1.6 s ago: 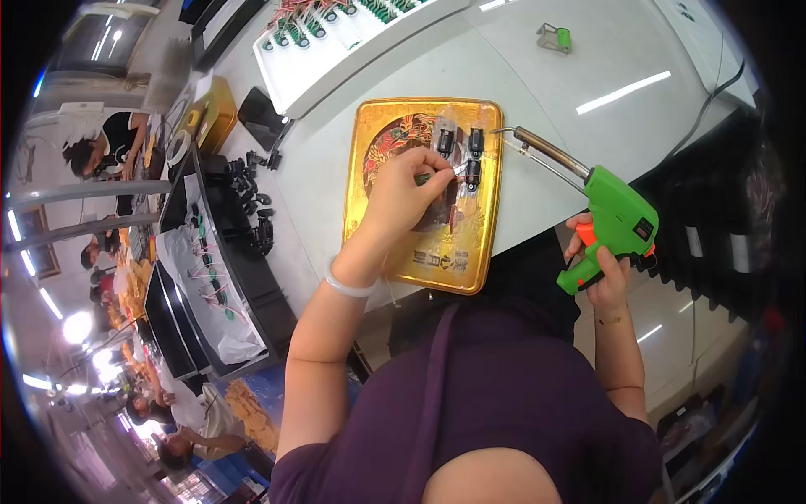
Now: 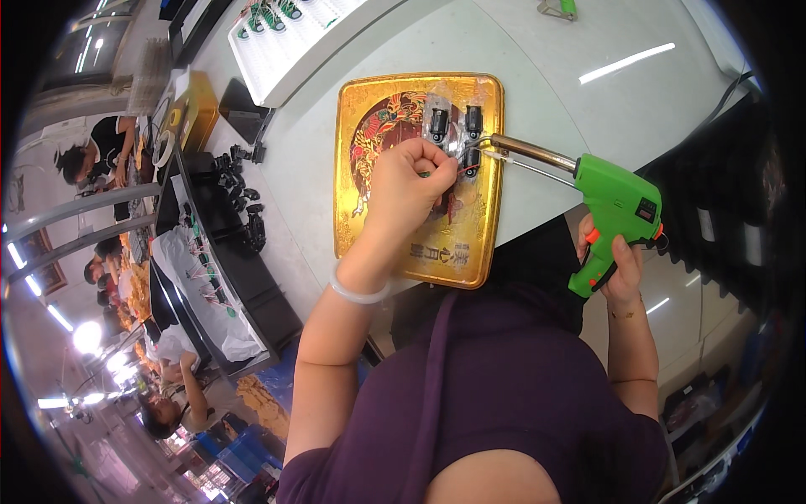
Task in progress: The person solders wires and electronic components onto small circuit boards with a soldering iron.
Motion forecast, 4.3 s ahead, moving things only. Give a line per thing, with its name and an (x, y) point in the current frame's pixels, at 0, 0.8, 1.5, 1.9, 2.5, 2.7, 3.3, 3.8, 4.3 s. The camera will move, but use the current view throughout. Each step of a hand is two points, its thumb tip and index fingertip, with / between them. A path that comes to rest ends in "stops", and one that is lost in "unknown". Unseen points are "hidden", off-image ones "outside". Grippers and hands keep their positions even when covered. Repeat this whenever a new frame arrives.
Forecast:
green soldering gun: (615, 199) (615, 204) (630, 200) (630, 197) (630, 199) (631, 196) (626, 193) (619, 189) (617, 193)
small green circuit board with wires: hidden hidden (424, 171) (424, 171) (426, 180) (429, 184) (439, 196) stops
right hand: (621, 237)/(589, 223) (617, 240)/(590, 229) (644, 241)/(596, 211) (643, 237)/(596, 208) (643, 242)/(592, 210) (638, 245)/(592, 205) (647, 236)/(601, 205) (641, 225)/(601, 210) (635, 228)/(600, 214)

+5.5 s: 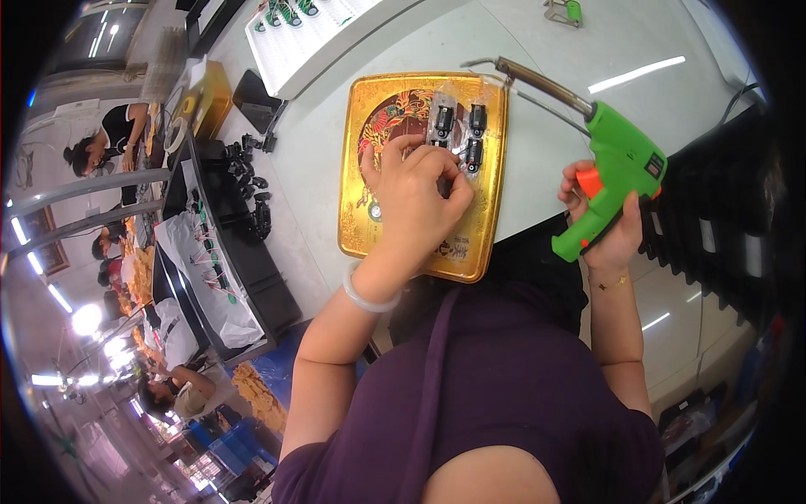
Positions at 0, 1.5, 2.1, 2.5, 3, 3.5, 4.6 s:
green soldering gun: (622, 154) (607, 122) (605, 115) (605, 118) stops
small green circuit board with wires: (445, 186) (409, 193) (182, 300) hidden hidden hidden hidden
black plastic socket: (474, 155) (423, 199) hidden hidden hidden hidden hidden
small green circuit board with wires: hidden hidden (258, 27) (258, 27) (258, 27) (273, 18) (128, 62)
left hand: (457, 176)/(451, 179) (412, 198)/(406, 188) (169, 299)/(171, 293) (204, 294)/(201, 293) (245, 51)/(247, 49) (274, 30)/(271, 19) (140, 68)/(138, 71)
right hand: (640, 194)/(585, 162) (626, 158)/(580, 133) (628, 150)/(580, 130) (625, 156)/(578, 136) (625, 165)/(578, 146) (625, 172)/(577, 155) (618, 164)/(572, 145)

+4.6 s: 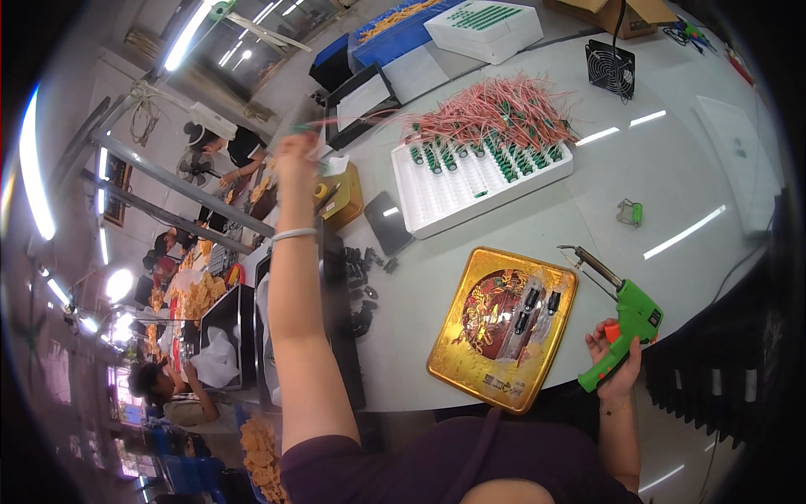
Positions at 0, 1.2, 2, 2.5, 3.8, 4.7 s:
green soldering gun: (636, 311) (639, 309) (623, 251) (596, 250) stops
small green circuit board with wires: (301, 130) (369, 262) (391, 267) (400, 252) (455, 256) (454, 256)
left hand: (308, 142)/(306, 143) (362, 254)/(363, 264) (394, 269)/(402, 250) (406, 237)/(412, 238) (429, 194)/(433, 194) (415, 185)/(421, 186)
right hand: (640, 338)/(612, 324) (638, 334)/(613, 313) (639, 286)/(644, 240) (539, 286)/(534, 272) (422, 169)/(424, 168) (422, 178)/(426, 176)

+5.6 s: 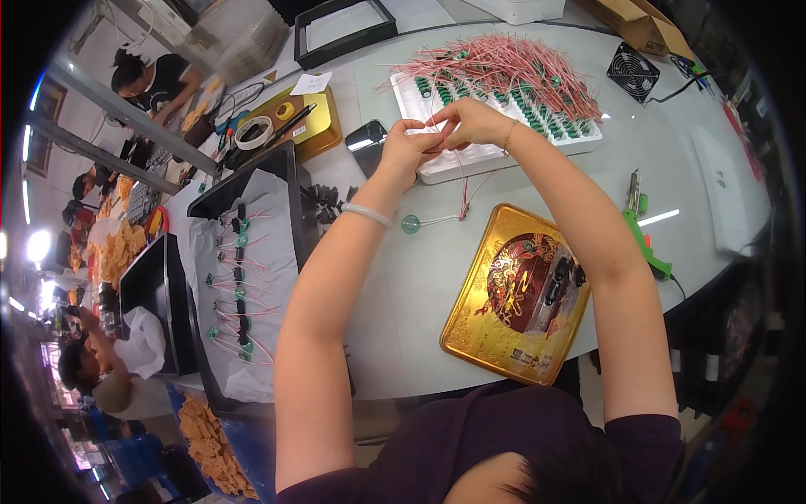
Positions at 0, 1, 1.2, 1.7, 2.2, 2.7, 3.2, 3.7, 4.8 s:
small green circuit board with wires: (463, 210) (472, 204) (472, 207) (470, 203) (471, 204) (470, 203) (471, 211) (433, 187) (485, 442)
left hand: (440, 134)/(422, 126) (442, 137)/(431, 126) (440, 136)/(425, 124) (436, 128)/(429, 128) (430, 130)/(426, 133) (430, 132)/(425, 132) (434, 136)/(431, 135) (413, 160)/(415, 142) (488, 448)/(478, 432)
right hand: (446, 143)/(431, 127) (442, 128)/(444, 128) (447, 133)/(448, 134) (436, 125)/(436, 124) (432, 127)/(433, 125) (457, 119)/(461, 119) (443, 128)/(450, 134) (462, 94)/(464, 105) (551, 377)/(546, 370)

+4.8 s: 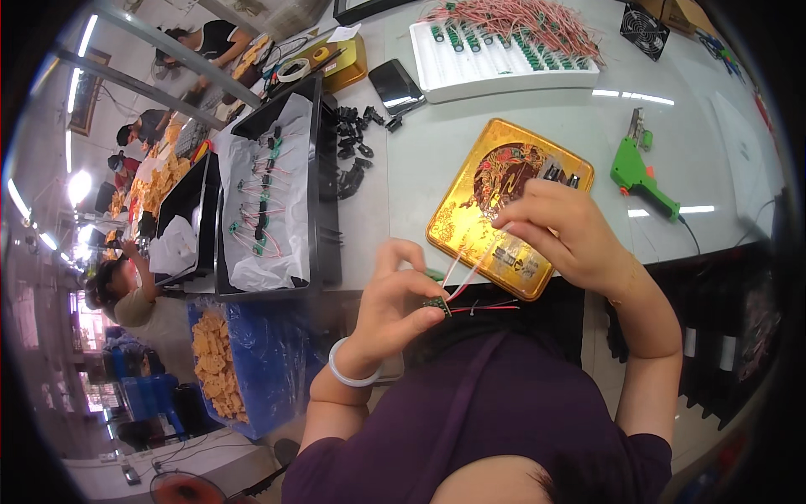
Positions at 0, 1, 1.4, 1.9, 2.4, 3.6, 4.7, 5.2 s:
green soldering gun: (628, 166) (628, 166) (628, 166) (629, 170) (670, 246) (637, 271) (626, 268) (625, 270)
small green circuit board with wires: (436, 305) (468, 295) (442, 214) (463, 202) (455, 207) (497, 217) stops
left hand: (440, 318)/(431, 295) (461, 299)/(455, 302) (452, 221)/(451, 224) (470, 199)/(471, 202) (465, 200)/(462, 202) (519, 217)/(512, 218) (518, 223)/(513, 224) (517, 223)/(512, 224)
right hand: (511, 239)/(505, 229) (503, 283)/(507, 282) (615, 250)/(630, 225) (650, 204)/(642, 158) (640, 278)/(649, 235) (624, 307)/(605, 281) (618, 304)/(596, 295) (617, 304)/(595, 302)

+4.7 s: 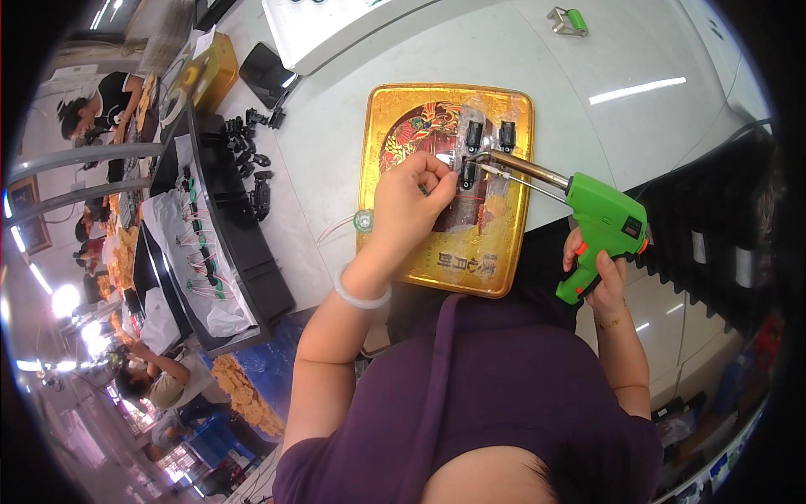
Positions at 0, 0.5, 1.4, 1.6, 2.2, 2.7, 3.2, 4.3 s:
green soldering gun: (606, 215) (605, 219) (608, 216) (607, 216) (604, 217) (606, 222) (632, 131) (649, 99)
right hand: (604, 254)/(575, 242) (602, 257)/(575, 251) (629, 255)/(573, 245) (628, 254)/(573, 246) (623, 255)/(572, 254) (626, 265)/(569, 246) (620, 180)/(640, 119) (645, 144)/(643, 88)

